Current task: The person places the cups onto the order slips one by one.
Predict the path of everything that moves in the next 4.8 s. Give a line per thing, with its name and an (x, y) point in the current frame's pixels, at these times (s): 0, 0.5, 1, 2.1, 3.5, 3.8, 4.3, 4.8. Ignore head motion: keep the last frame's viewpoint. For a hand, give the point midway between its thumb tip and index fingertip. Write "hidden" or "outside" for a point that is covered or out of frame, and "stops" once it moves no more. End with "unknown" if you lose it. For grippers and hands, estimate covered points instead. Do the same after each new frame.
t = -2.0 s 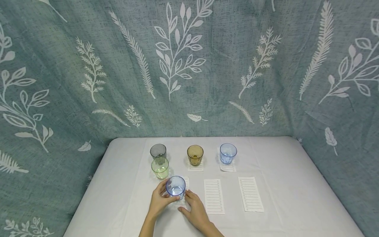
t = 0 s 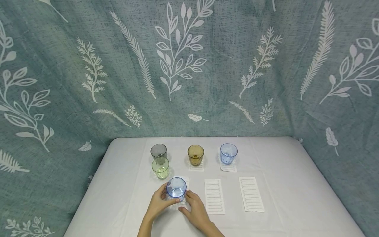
left hand: (180, 187) (180, 187) (181, 188) (181, 186) (157, 168) (160, 164) (164, 165) (164, 166)

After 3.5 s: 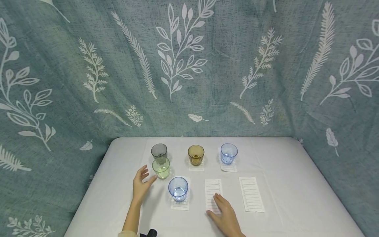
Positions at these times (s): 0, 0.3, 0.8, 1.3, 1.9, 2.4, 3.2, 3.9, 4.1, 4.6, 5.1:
green glass cup: (162, 168) (162, 168) (162, 168) (161, 168) (161, 169) (161, 169) (156, 168) (156, 160) (161, 160) (173, 159) (183, 164)
left hand: (158, 168) (161, 164) (165, 165) (164, 165) (164, 165) (165, 165) (160, 165) (160, 159) (164, 159) (176, 158) (186, 163)
right hand: (214, 200) (217, 204) (216, 207) (218, 206) (219, 206) stops

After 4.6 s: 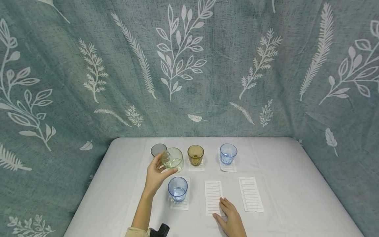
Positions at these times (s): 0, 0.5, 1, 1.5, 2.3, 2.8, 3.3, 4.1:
green glass cup: (172, 159) (183, 165) (196, 171) (209, 179) (210, 189) (211, 190) (211, 191) (213, 193)
left hand: (175, 158) (185, 163) (199, 168) (211, 177) (212, 185) (213, 187) (213, 187) (214, 191)

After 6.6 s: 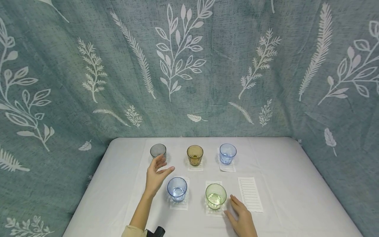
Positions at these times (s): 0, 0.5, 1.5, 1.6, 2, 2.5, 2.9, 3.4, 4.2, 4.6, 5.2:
left hand: (174, 160) (157, 150) (163, 150) (162, 150) (163, 151) (164, 154) stops
right hand: (230, 201) (250, 198) (254, 204) (254, 204) (255, 203) (255, 204) (254, 206) (256, 206) (256, 208) (254, 207) (254, 205)

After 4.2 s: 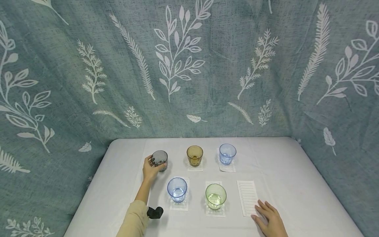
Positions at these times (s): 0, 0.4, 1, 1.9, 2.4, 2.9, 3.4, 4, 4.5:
smoky gray glass cup: hidden hidden (161, 158) (171, 151) (176, 149) (183, 149) (192, 153) (205, 159) (221, 165)

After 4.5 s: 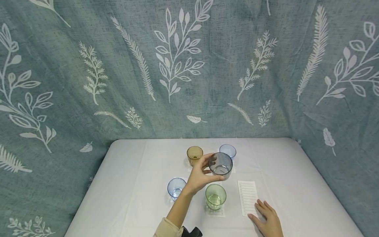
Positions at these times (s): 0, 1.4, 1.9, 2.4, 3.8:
smoky gray glass cup: (221, 165) (251, 189) (252, 192) (251, 196) (254, 198)
left hand: (222, 163) (252, 186) (254, 189) (253, 193) (255, 196)

